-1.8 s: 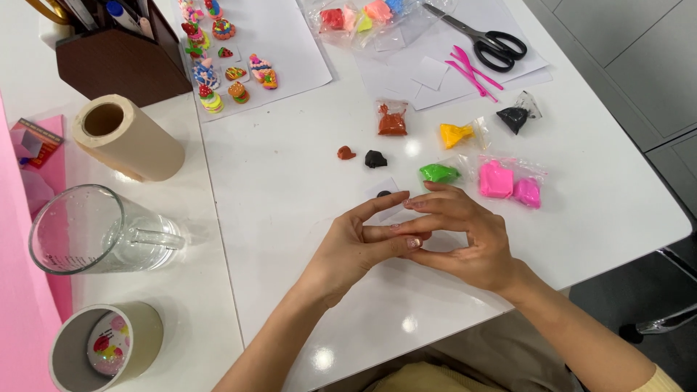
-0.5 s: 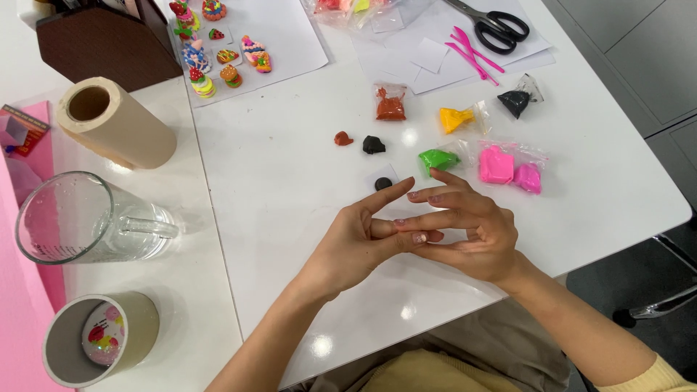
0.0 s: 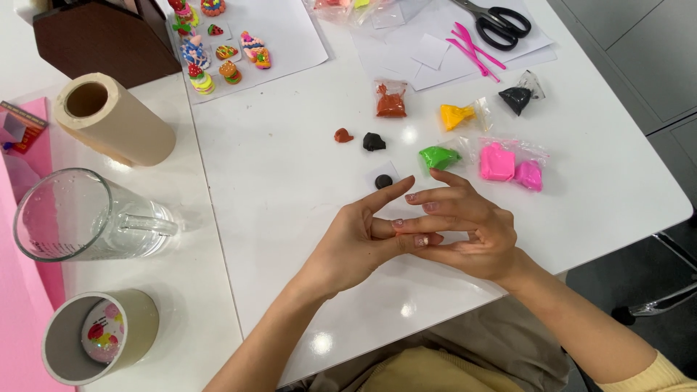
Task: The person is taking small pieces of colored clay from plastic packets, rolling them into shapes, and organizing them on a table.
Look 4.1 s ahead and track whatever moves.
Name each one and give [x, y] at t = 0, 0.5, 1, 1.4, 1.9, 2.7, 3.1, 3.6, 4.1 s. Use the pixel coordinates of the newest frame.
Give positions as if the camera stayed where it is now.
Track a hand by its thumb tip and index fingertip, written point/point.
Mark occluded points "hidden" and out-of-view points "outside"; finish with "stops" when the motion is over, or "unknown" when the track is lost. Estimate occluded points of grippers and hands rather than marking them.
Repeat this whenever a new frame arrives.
reddish-brown clay piece: [407, 231] [413, 233] [414, 232] [411, 233] [408, 235] [424, 236] [418, 237] [410, 235] [425, 236]
left hand: [430, 242]/[416, 182] [436, 253]/[419, 178] [431, 261]/[408, 186] [426, 242]/[416, 193] [430, 241]/[424, 194] [417, 240]/[412, 183] [430, 266]/[415, 183] [436, 251]/[422, 186] [427, 241]/[422, 193]
right hand: [402, 240]/[429, 210] [409, 243]/[437, 205] [407, 241]/[438, 209] [407, 237]/[437, 215] [404, 237]/[433, 217] [408, 237]/[441, 210] [412, 245]/[447, 210] [411, 244]/[438, 218] [408, 239]/[435, 219]

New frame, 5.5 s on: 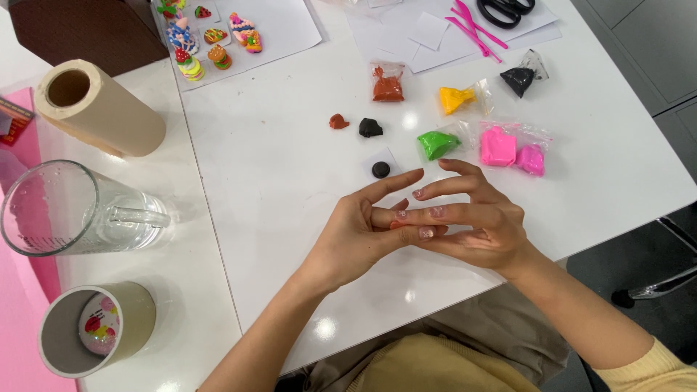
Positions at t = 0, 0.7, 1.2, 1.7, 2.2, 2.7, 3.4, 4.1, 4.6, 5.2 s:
reddish-brown clay piece: [405, 225] [416, 222] [414, 221] [413, 224] [420, 209] [424, 219] [423, 220] [426, 226] [410, 222] [409, 223]
left hand: [434, 238]/[424, 178] [425, 233]/[414, 172] [428, 242]/[412, 160] [427, 238]/[412, 162] [408, 212]/[401, 168] [417, 221]/[403, 165] [426, 226]/[413, 164] [432, 230]/[426, 165] [424, 227]/[413, 161] [420, 227]/[404, 161]
right hand: [403, 229]/[431, 214] [404, 227]/[439, 208] [406, 234]/[430, 197] [403, 233]/[435, 205] [399, 231]/[437, 185] [405, 226]/[435, 191] [403, 226]/[430, 195] [401, 230]/[412, 210] [406, 227]/[425, 207] [406, 229]/[418, 210]

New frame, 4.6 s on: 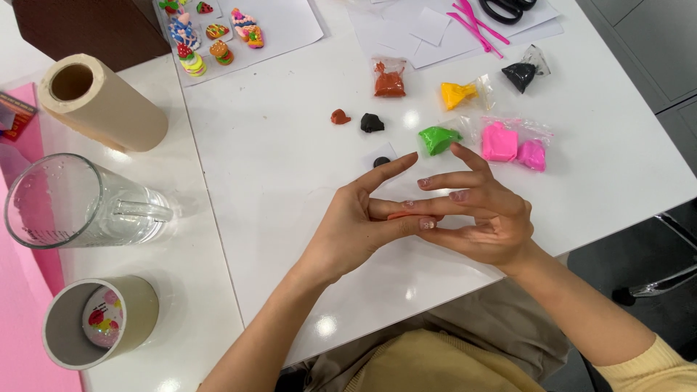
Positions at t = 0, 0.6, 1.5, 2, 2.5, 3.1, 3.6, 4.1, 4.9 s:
reddish-brown clay piece: [412, 216] [411, 218] [423, 225] [416, 217] [405, 199] [395, 139] [385, 148] stops
left hand: [426, 220]/[415, 156] [422, 220]/[406, 155] [440, 235]/[416, 158] [431, 223]/[413, 157] [406, 205]/[384, 146] [368, 176]/[355, 138] [368, 178]/[362, 136] [380, 184]/[365, 136] [379, 185]/[368, 134]
right hand: [408, 222]/[427, 200] [408, 224]/[420, 204] [411, 231]/[434, 191] [407, 227]/[446, 188] [407, 211]/[406, 191] [402, 149]/[398, 132] [402, 145]/[396, 137] [406, 146]/[400, 138] [405, 139]/[399, 133]

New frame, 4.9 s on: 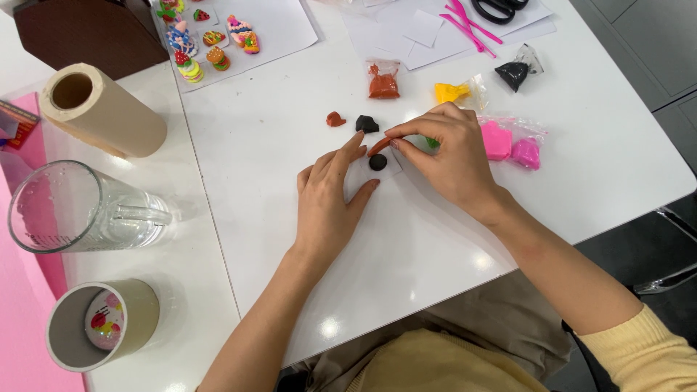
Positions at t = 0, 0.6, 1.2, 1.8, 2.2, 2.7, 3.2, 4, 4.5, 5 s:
reddish-brown clay piece: [380, 145] [381, 146] [380, 149] [380, 153] [381, 153] [382, 154] [385, 158] [385, 158] [392, 169] [386, 170]
black clay disc: [377, 162] [377, 162] [377, 162] [377, 162] [377, 162] [377, 162] [377, 162] [377, 162] [383, 177] [382, 178]
small white paper square: [387, 161] [387, 161] [387, 161] [387, 161] [387, 161] [387, 161] [387, 161] [381, 172] [376, 182] [370, 173]
left hand: [372, 185]/[360, 136] [372, 186]/[360, 135] [372, 186]/[362, 135] [371, 187]/[361, 136] [372, 187]/[362, 136] [372, 187]/[360, 137] [372, 186]/[361, 135] [372, 198]/[360, 136] stops
right hand: [397, 140]/[390, 134] [399, 139]/[392, 133] [398, 145]/[393, 138] [394, 157]/[390, 150] [399, 164]/[402, 153] [393, 169]/[400, 163] [392, 180]/[401, 151] [407, 211]/[393, 155] [405, 206]/[396, 164] [394, 200]/[388, 165]

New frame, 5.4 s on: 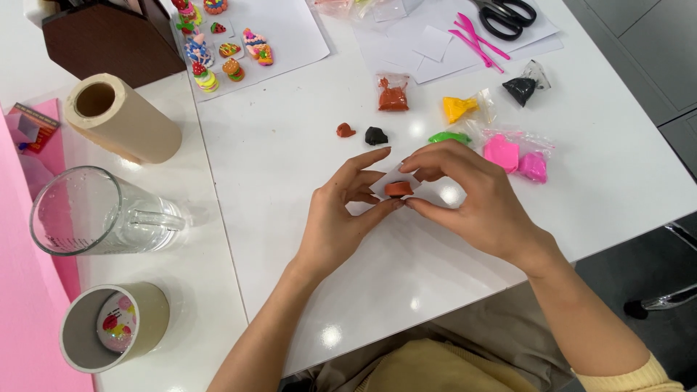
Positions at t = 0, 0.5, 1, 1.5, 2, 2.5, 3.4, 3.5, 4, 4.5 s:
reddish-brown clay piece: [399, 188] [402, 195] [402, 181] [398, 177] [413, 164] [423, 155] [379, 154] [380, 159] [319, 136] [372, 170]
black clay disc: [397, 196] [399, 202] [393, 190] [390, 188] [388, 190] [388, 196] [388, 196] [388, 196] [381, 192] [378, 179]
small white paper square: [392, 183] [393, 189] [384, 185] [380, 185] [384, 186] [389, 206] [389, 206] [389, 206] [381, 193] [389, 181]
left hand: [397, 206]/[386, 153] [401, 208]/[399, 160] [395, 203]/[382, 153] [394, 202]/[380, 155] [388, 203]/[380, 166] [345, 135]/[349, 114] [390, 159]/[391, 150] [387, 162]/[390, 151] [313, 132]/[325, 135] [370, 167]/[356, 141]
right hand: [411, 203]/[405, 170] [409, 201]/[409, 184] [406, 181]/[401, 170] [401, 181]/[398, 167] [415, 162]/[411, 155] [427, 158]/[425, 146] [394, 169]/[399, 137] [388, 180]/[391, 140] [384, 215]/[373, 169] [377, 196]/[365, 145]

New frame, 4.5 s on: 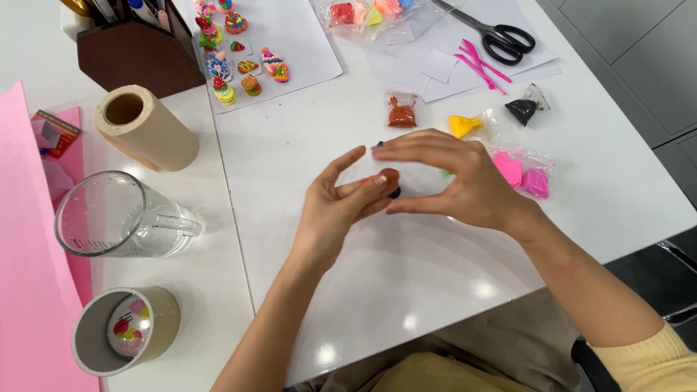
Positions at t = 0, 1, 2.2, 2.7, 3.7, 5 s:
reddish-brown clay piece: [388, 181] hidden [415, 203] [409, 207] [407, 214] [406, 201]
left hand: [385, 178]/[369, 154] [312, 163]/[374, 140] [429, 223]/[404, 160] [412, 206]/[395, 156] [429, 220]/[409, 175] [423, 207]/[398, 165]
right hand: [390, 206]/[380, 157] [312, 272]/[300, 192] [408, 211]/[406, 195] [399, 223]/[395, 202] [396, 223]/[393, 208] [393, 209]/[389, 195]

